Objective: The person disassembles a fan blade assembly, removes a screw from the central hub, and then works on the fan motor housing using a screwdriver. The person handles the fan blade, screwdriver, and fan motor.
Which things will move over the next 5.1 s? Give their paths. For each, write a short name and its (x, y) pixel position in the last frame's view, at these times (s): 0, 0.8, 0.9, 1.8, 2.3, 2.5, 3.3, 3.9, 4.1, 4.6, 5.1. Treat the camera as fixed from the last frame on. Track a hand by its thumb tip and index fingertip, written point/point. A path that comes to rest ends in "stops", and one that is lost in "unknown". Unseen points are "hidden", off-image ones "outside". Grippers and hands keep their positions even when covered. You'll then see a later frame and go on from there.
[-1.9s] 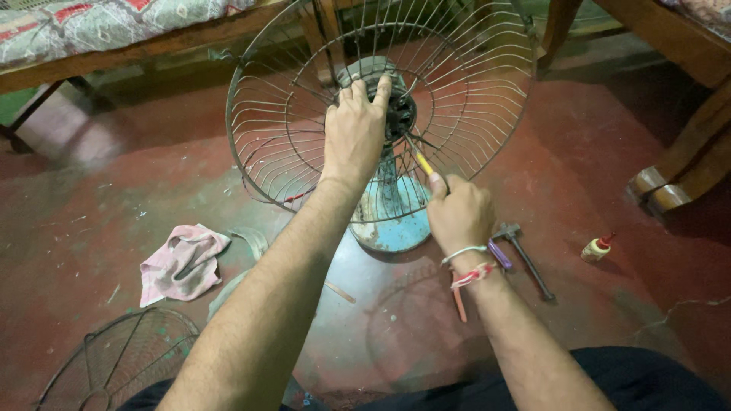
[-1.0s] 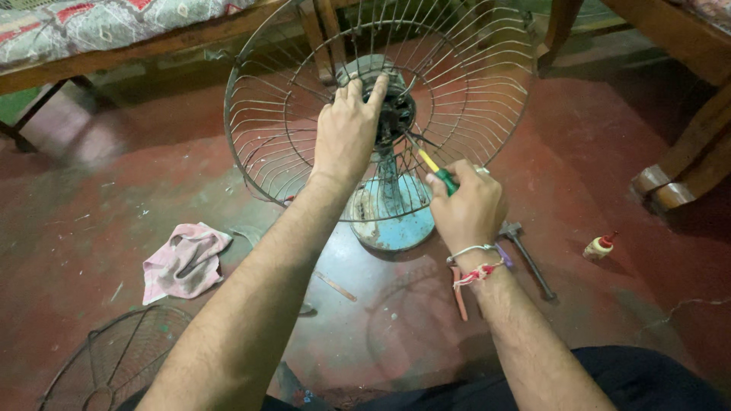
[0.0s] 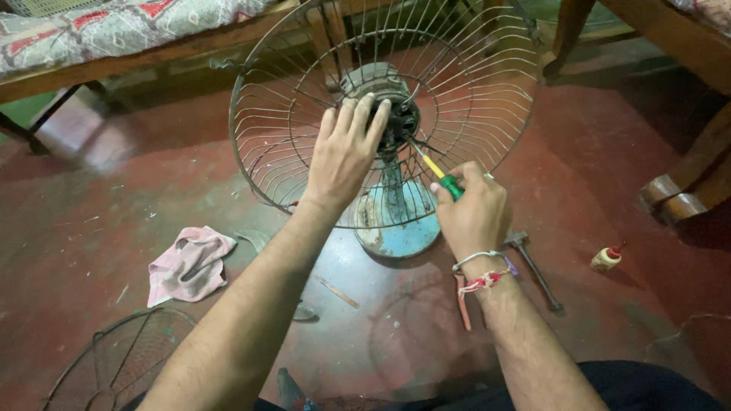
green and yellow screwdriver: (439, 172) (440, 171) (439, 172) (444, 170) (447, 164) stops
left hand: (362, 133)/(381, 93) (355, 143)/(379, 107) (364, 137)/(392, 98) (366, 125)/(404, 77) (365, 115)/(391, 77) (368, 115)/(391, 80) (362, 118)/(390, 81) (365, 114)/(383, 84) stops
right hand: (436, 182)/(452, 181) (438, 175)/(458, 177) (439, 177)/(457, 175) (441, 174)/(461, 176) (444, 172)/(460, 170) (445, 172)/(462, 169) (447, 174)/(462, 167) (446, 173)/(461, 168) (446, 172)/(462, 167) (450, 169)/(465, 161) (450, 170)/(465, 162)

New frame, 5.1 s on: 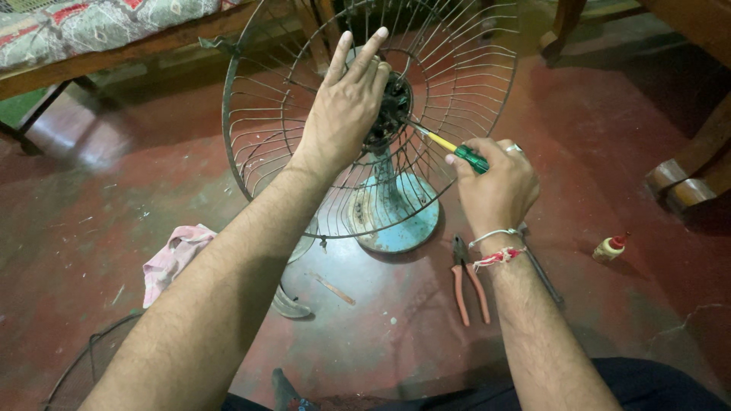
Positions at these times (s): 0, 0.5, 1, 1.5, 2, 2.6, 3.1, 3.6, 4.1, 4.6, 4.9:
green and yellow screwdriver: (451, 147) (449, 145) (446, 146) (447, 153) (436, 153) (427, 181) (404, 178) (399, 176) (404, 173) (408, 184) (395, 182)
left hand: (358, 98)/(377, 62) (358, 98)/(380, 59) (362, 99)/(384, 60) (355, 101)/(387, 61) (362, 102)/(385, 63) (359, 118)/(387, 61) (358, 110)/(383, 66) (359, 105)/(378, 66) stops
right hand: (450, 157)/(466, 148) (450, 157)/(463, 148) (444, 155)/(465, 149) (443, 160)/(465, 155) (431, 160)/(450, 162) (429, 181)/(443, 185) (403, 181)/(409, 176) (398, 181)/(406, 175) (401, 179)/(407, 172) (409, 189)/(413, 179) (400, 190)/(403, 179)

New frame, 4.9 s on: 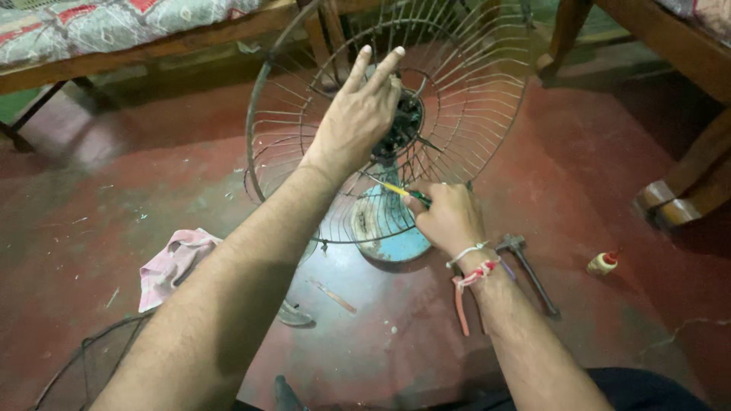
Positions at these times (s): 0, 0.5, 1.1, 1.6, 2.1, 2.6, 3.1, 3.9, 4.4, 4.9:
green and yellow screwdriver: (403, 192) (409, 186) (398, 178) (427, 252) (425, 277) (425, 287) stops
small metal hammer: (530, 274) (530, 274) (530, 274) (530, 274) (530, 274) (524, 246) (534, 235) (382, 197) (391, 193) (391, 189)
table fan with wire guard: (395, 124) (396, 122) (399, 114) (397, 121) (398, 123) (390, 134) (390, 134) (381, 128) stops
left hand: (374, 111)/(386, 78) (373, 110)/(386, 76) (381, 106)/(386, 78) (384, 109)/(390, 76) (387, 133)/(400, 100) (468, 262)/(482, 242) (439, 239)/(442, 230) (351, 139)/(355, 160) stops
right hand: (406, 200)/(410, 188) (410, 189)/(427, 194) (397, 185)/(407, 181) (434, 257)/(434, 250) (428, 286)/(432, 275) (524, 255)/(539, 255) (538, 246)/(549, 246) (395, 198)/(400, 189) (391, 193)/(396, 186) (396, 195)/(402, 189)

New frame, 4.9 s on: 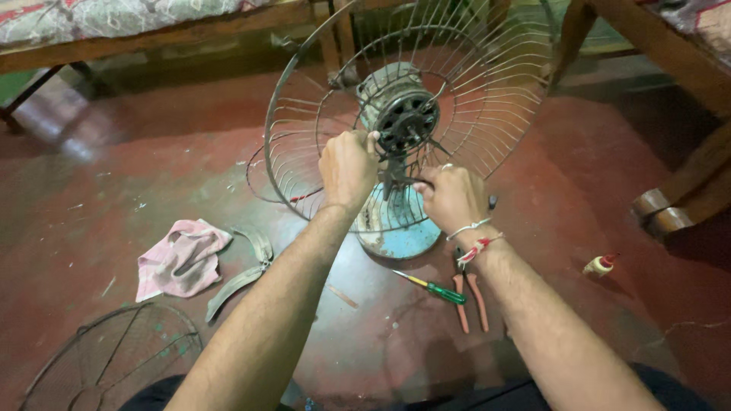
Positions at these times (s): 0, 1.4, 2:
small metal hammer: (420, 183) (436, 191) (433, 191)

